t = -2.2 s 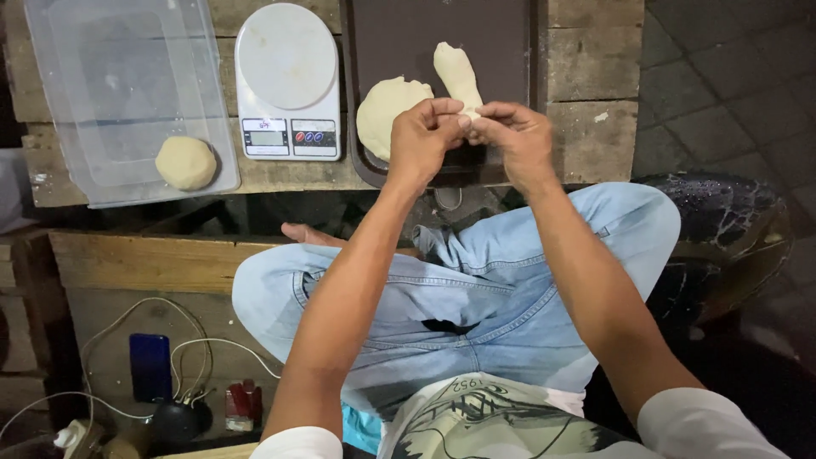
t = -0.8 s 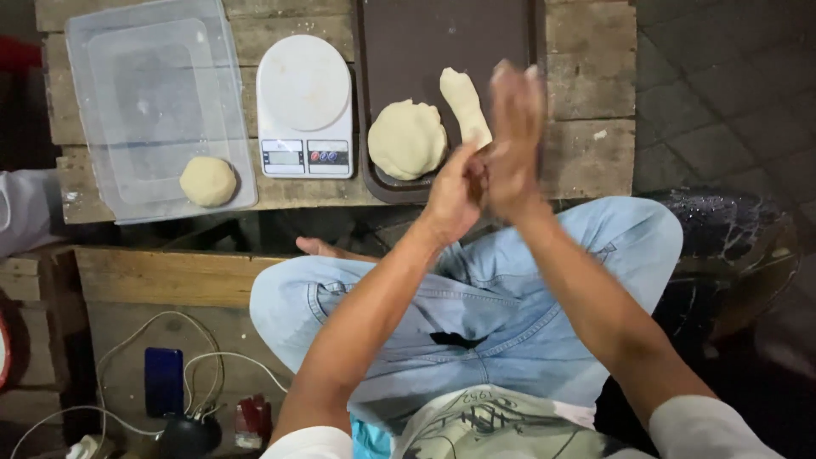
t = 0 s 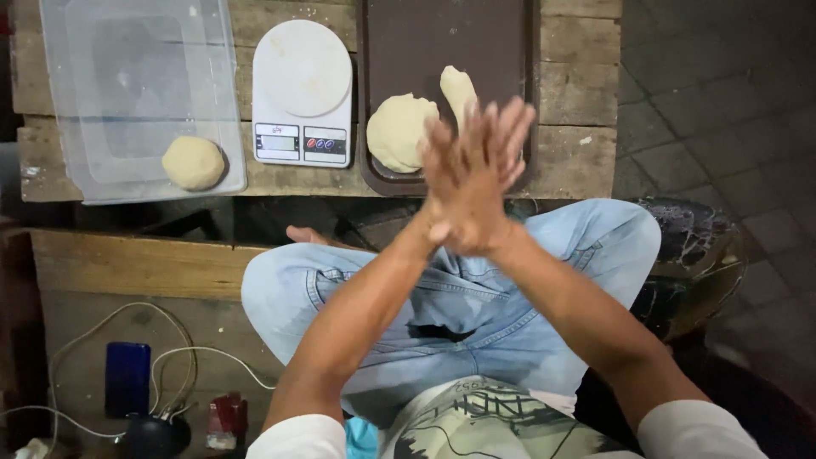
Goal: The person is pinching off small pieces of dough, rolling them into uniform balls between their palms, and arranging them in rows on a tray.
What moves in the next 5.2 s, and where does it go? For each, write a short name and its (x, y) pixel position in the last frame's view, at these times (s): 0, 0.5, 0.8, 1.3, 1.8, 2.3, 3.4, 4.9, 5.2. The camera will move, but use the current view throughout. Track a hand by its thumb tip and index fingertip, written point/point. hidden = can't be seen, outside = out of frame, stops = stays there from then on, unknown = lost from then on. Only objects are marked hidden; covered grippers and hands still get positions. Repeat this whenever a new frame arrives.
small dough ball: hidden hidden (468, 181) hidden hidden hidden (465, 127) hidden hidden
left hand: (473, 183)/(472, 102) (482, 158)/(494, 162) (458, 139)/(490, 144) (450, 127)/(495, 136) (449, 152)/(479, 146) (495, 181)/(509, 165) (400, 107)/(439, 90) (402, 96)/(407, 84) (442, 123)/(439, 104)
right hand: (444, 195)/(466, 106) (435, 168)/(441, 71) (475, 205)/(470, 61) (516, 278)/(521, 98) (507, 212)/(521, 69) (437, 200)/(445, 106) (466, 121)/(470, 109) (476, 10)/outside (481, 155)/(498, 132)

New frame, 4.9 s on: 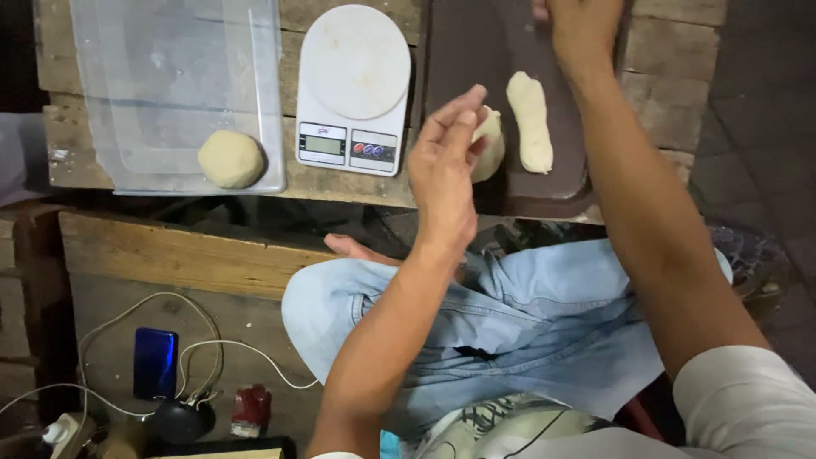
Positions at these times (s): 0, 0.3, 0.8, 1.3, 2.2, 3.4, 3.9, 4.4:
small dough ball: hidden hidden hidden (538, 168) (557, 177) (374, 98) (442, 85) (560, 131)
left hand: (469, 116)/(475, 100) (506, 145)/(506, 122) (522, 185)/(537, 153) (522, 187)/(534, 152) (560, 183)/(560, 164) (366, 90)/(360, 97) (439, 85)/(437, 82) (554, 126)/(541, 118)
right hand: outside (534, 170)/(557, 145) (541, 178)/(546, 164) (534, 178)/(540, 166) (629, 189)/(575, 152) (582, 127)/(571, 113) (559, 135)/(564, 115) (559, 143)/(564, 129)

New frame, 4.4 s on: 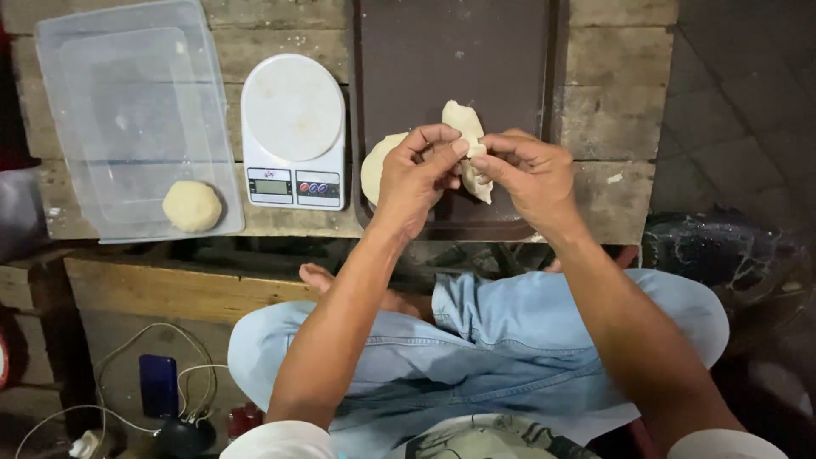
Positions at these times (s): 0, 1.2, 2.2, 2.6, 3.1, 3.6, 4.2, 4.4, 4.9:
small dough ball: (474, 149) (471, 160) (474, 156) (490, 169) hidden hidden hidden hidden hidden
left hand: (462, 146)/(456, 136) (463, 153)/(462, 154) (460, 151)/(467, 152) (487, 180)/(495, 164) (490, 191)/(511, 179) (482, 206)/(501, 152) (437, 156)/(494, 158) (399, 138)/(458, 107) (467, 257)/(445, 168)
right hand: (474, 162)/(479, 146) (481, 163)/(484, 129) (475, 164)/(482, 142) (506, 152)/(490, 96) (502, 202)/(516, 110) (460, 143)/(492, 105) (460, 214)/(478, 123) (421, 267)/(418, 176) (443, 241)/(448, 147)

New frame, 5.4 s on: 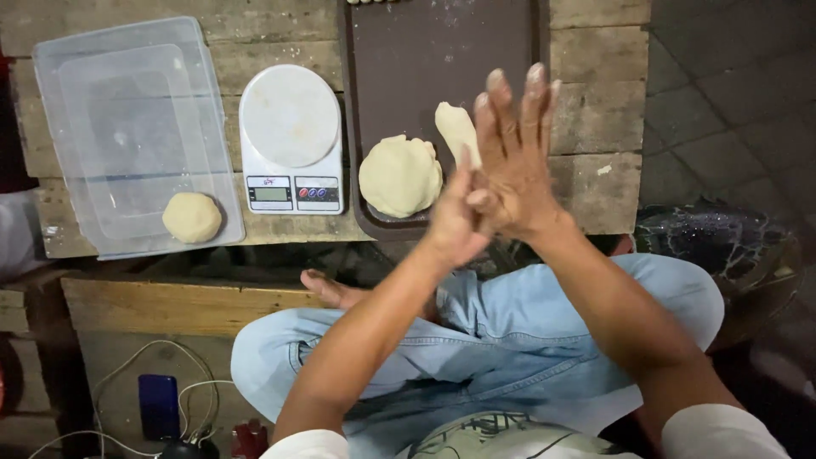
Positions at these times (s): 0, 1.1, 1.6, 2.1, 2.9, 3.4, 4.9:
small dough ball: hidden (445, 133) (424, 9) hidden hidden hidden hidden
left hand: (464, 167)/(481, 135) (451, 146)/(451, 118) (429, 14)/(419, 5) (424, 7)/(413, 2) (468, 178)/(481, 150) (400, 46)/(403, 28) (464, 168)/(476, 144)
right hand: (450, 207)/(464, 111) (551, 90)/(592, 28) (570, 78)/(610, 29) (548, 87)/(589, 34) (493, 173)/(497, 164) (475, 191)/(494, 175) (475, 174)/(491, 157)

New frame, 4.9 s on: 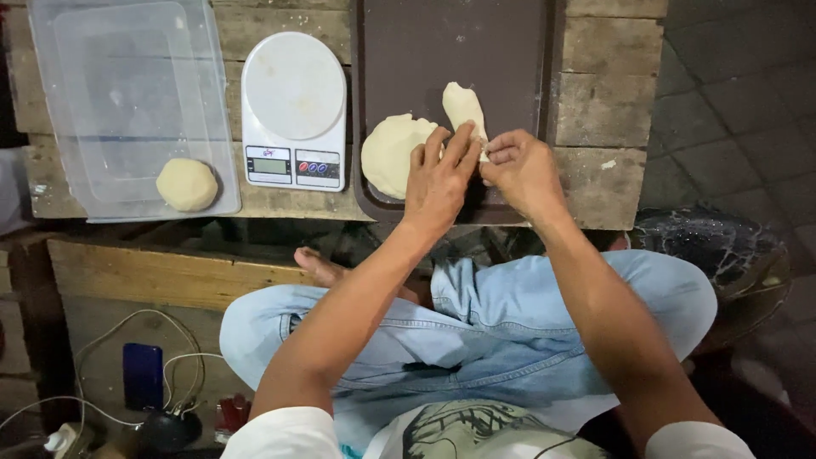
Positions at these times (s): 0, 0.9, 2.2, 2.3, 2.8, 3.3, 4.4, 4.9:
small dough ball: hidden (486, 152) (421, 97) (360, 88) (315, 94) (452, 142) (458, 141) (467, 138)
left hand: (467, 163)/(481, 139) (463, 160)/(471, 138) (415, 111)/(417, 87) (363, 102)/(356, 80) (303, 101)/(291, 87) (447, 150)/(441, 136) (451, 143)/(450, 130) (457, 137)/(460, 146)
right hand: (477, 169)/(493, 155) (479, 170)/(493, 132) (508, 114)/(482, 114) (509, 111)/(488, 110) (498, 123)/(491, 110) (458, 149)/(463, 132) (466, 151)/(472, 136) (462, 147)/(469, 137)

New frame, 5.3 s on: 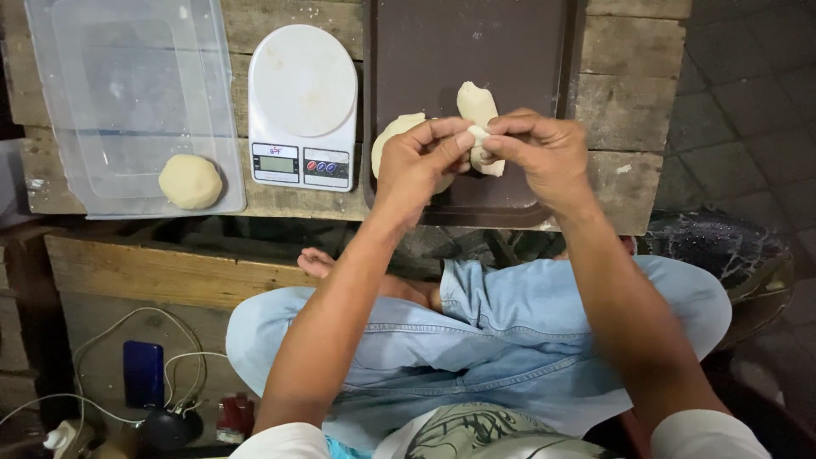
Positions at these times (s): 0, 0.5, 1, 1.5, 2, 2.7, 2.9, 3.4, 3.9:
left hand: (467, 141)/(467, 126) (467, 131)/(472, 144) (463, 139)/(461, 122) (470, 144)/(477, 135) (499, 225)/(501, 180) (465, 142)/(497, 174) (435, 185)/(481, 142) (451, 122)/(481, 106) (477, 166)/(484, 146)
right hand: (486, 143)/(492, 129) (479, 143)/(486, 134) (482, 147)/(486, 133) (466, 155)/(475, 120) (484, 206)/(506, 108) (485, 205)/(510, 110) (437, 240)/(464, 154) (440, 247)/(437, 154) (464, 217)/(474, 157)

